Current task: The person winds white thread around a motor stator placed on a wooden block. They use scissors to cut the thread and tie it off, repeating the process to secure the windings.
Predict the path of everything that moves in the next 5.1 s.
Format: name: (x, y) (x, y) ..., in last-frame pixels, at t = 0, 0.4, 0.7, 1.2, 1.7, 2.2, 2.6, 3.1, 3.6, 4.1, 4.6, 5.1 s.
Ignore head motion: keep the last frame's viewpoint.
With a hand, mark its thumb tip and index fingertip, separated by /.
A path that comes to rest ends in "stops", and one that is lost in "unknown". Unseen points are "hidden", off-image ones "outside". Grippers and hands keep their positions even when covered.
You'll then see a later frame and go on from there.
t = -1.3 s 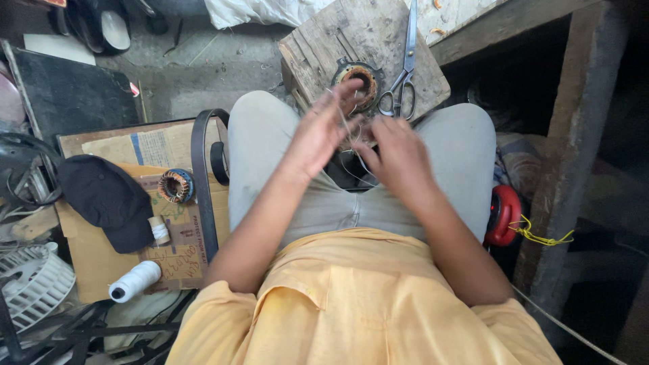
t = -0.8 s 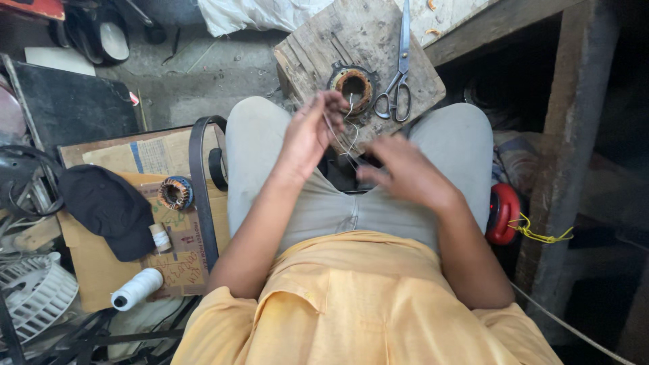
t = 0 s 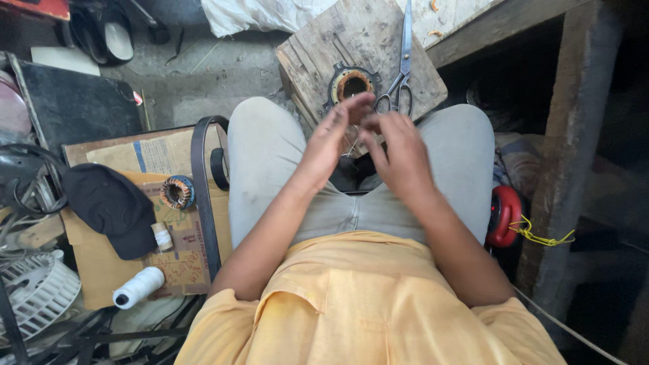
large metal scissors: (404, 74) (404, 74) (404, 74) (404, 74) (404, 74) (404, 74) (404, 74) (405, 68) (425, 111) (376, 158) stops
length of white thread: (352, 148) (352, 119) (354, 136) (353, 132) (354, 132) (351, 132) (357, 127) (357, 126) (361, 125) (374, 128) stops
left hand: (340, 108)/(364, 100) (373, 138)/(379, 138) (346, 113)/(346, 99) (343, 107)/(350, 98) (342, 107)/(353, 83) (344, 101)/(351, 89) (346, 94)/(342, 81) (343, 99)/(342, 86) stops
right hand: (364, 138)/(370, 125) (367, 126)/(368, 122) (392, 103)/(384, 103) (362, 119)/(363, 112) (359, 121)/(361, 115) (356, 127)/(356, 122) (389, 102)/(396, 94) (398, 97)/(402, 91) (475, 140)/(417, 159) (407, 174)/(379, 196) (401, 174)/(376, 196) (399, 173)/(376, 194)

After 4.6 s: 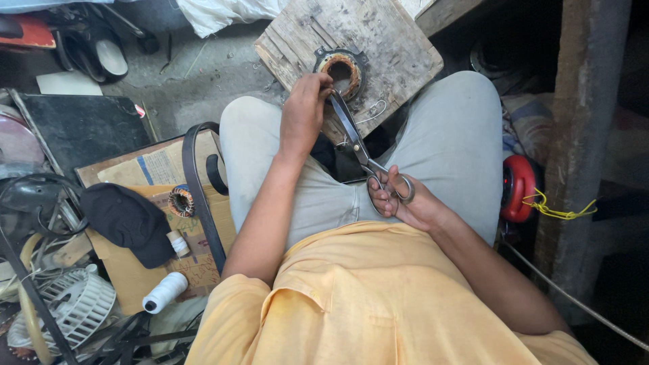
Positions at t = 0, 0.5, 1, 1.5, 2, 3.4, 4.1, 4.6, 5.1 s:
large metal scissors: (361, 152) (360, 152) (361, 147) (360, 147) (360, 146) (381, 138) (370, 143) (403, 131) (388, 132)
left hand: (328, 90)/(327, 80) (327, 91)/(327, 81) (329, 90)/(327, 82) (327, 91)/(325, 82) (326, 93)/(324, 84) (238, 79)/(215, 62) (335, 76)/(334, 71) (355, 72)/(352, 52) (361, 63)/(365, 56)
right hand: (397, 165)/(376, 189) (395, 163)/(375, 187) (392, 158)/(374, 183) (389, 155)/(376, 182) (391, 153)/(375, 181) (424, 161)/(388, 183) (400, 161)/(378, 185) (412, 159)/(398, 174) (380, 172)/(385, 181)

